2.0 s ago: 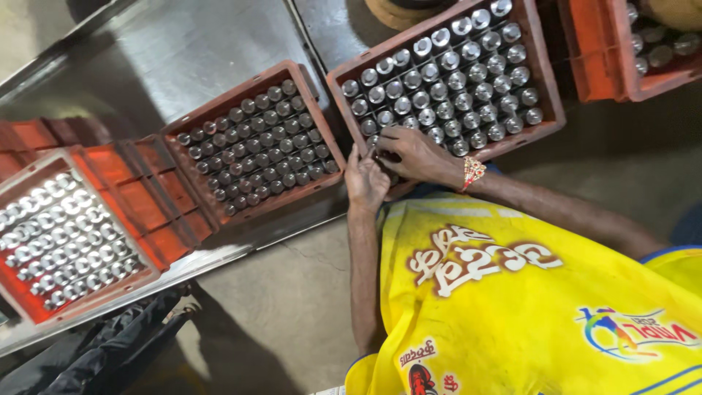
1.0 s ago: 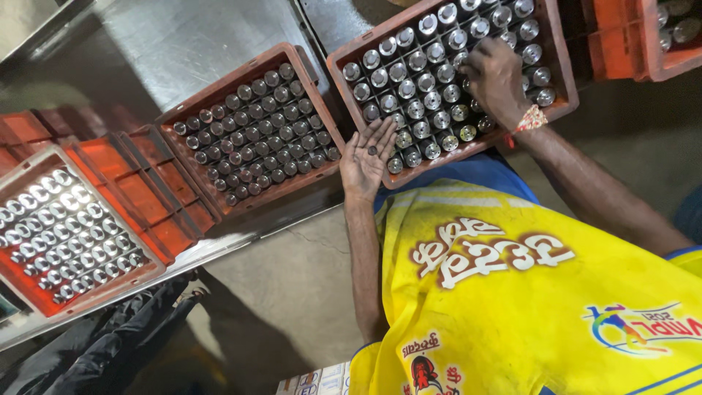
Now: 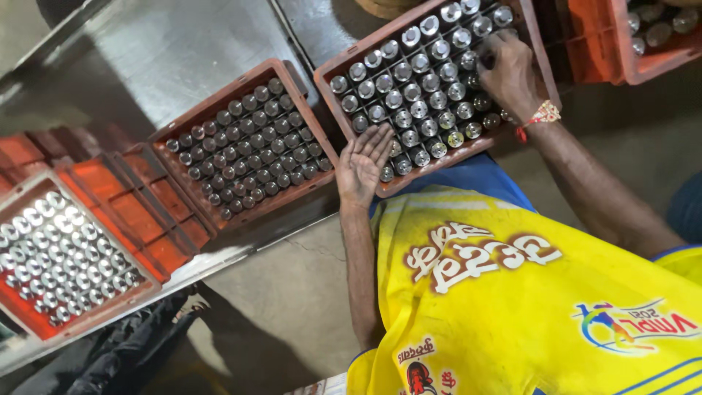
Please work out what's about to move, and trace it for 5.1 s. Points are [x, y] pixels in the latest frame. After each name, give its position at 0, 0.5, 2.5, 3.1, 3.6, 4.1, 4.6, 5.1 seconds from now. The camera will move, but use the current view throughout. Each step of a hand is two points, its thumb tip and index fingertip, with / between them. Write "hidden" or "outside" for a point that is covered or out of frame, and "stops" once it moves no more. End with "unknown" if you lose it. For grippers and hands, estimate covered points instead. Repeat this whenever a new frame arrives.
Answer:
handful of small black rings: hidden hidden hidden hidden hidden outside [377, 72] [363, 111]
right hand: [479, 56]/[484, 54] [467, 89]/[464, 75] outside unknown

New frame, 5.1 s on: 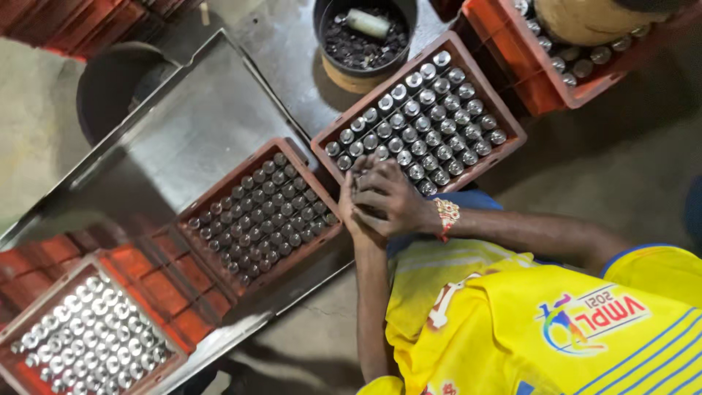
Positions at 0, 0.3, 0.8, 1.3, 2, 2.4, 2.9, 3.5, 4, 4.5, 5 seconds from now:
handful of small black rings: [358, 169] [354, 189] [357, 202] [350, 198] [365, 191] [372, 195] [374, 193] [365, 194] [368, 210] [359, 213] [345, 211]
left hand: [345, 176]/[361, 163] [337, 180]/[350, 168] [337, 193]/[349, 180] [332, 192]/[344, 179] [347, 183]/[359, 164] [353, 189]/[364, 171] [357, 191]/[365, 175] [347, 190]/[353, 173] [354, 204]/[361, 182] [341, 207]/[349, 188] [329, 207]/[334, 187]
right hand: [359, 215]/[360, 203] [370, 212]/[370, 199] [383, 227]/[380, 217] [451, 111]/[460, 105] [385, 203]/[381, 191] [397, 210]/[393, 195] [424, 160]/[423, 149] [473, 119]/[466, 105] [382, 210]/[377, 200] [378, 213]/[373, 197] [365, 214]/[352, 192]

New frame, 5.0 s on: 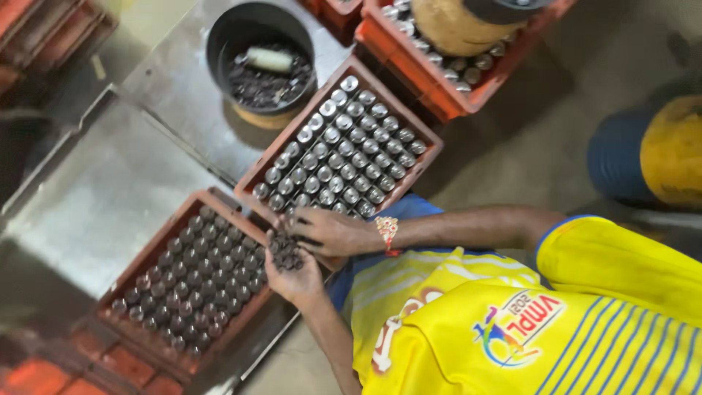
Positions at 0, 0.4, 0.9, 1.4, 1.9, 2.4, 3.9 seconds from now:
handful of small black rings: [285, 251] [281, 246] [277, 248] [278, 277] [272, 278] [280, 272] [293, 260]
left hand: [267, 251]/[269, 228] [265, 243]/[270, 219] [261, 247]/[266, 226] [258, 278]/[258, 260] [253, 279]/[251, 259] [262, 271]/[261, 249] [277, 258]/[283, 236]
right hand: [305, 251]/[286, 232] [302, 248]/[291, 230] [312, 239]/[303, 218] [310, 224]/[303, 215] [308, 241]/[298, 235] [310, 232]/[306, 224] [324, 202]/[323, 194]

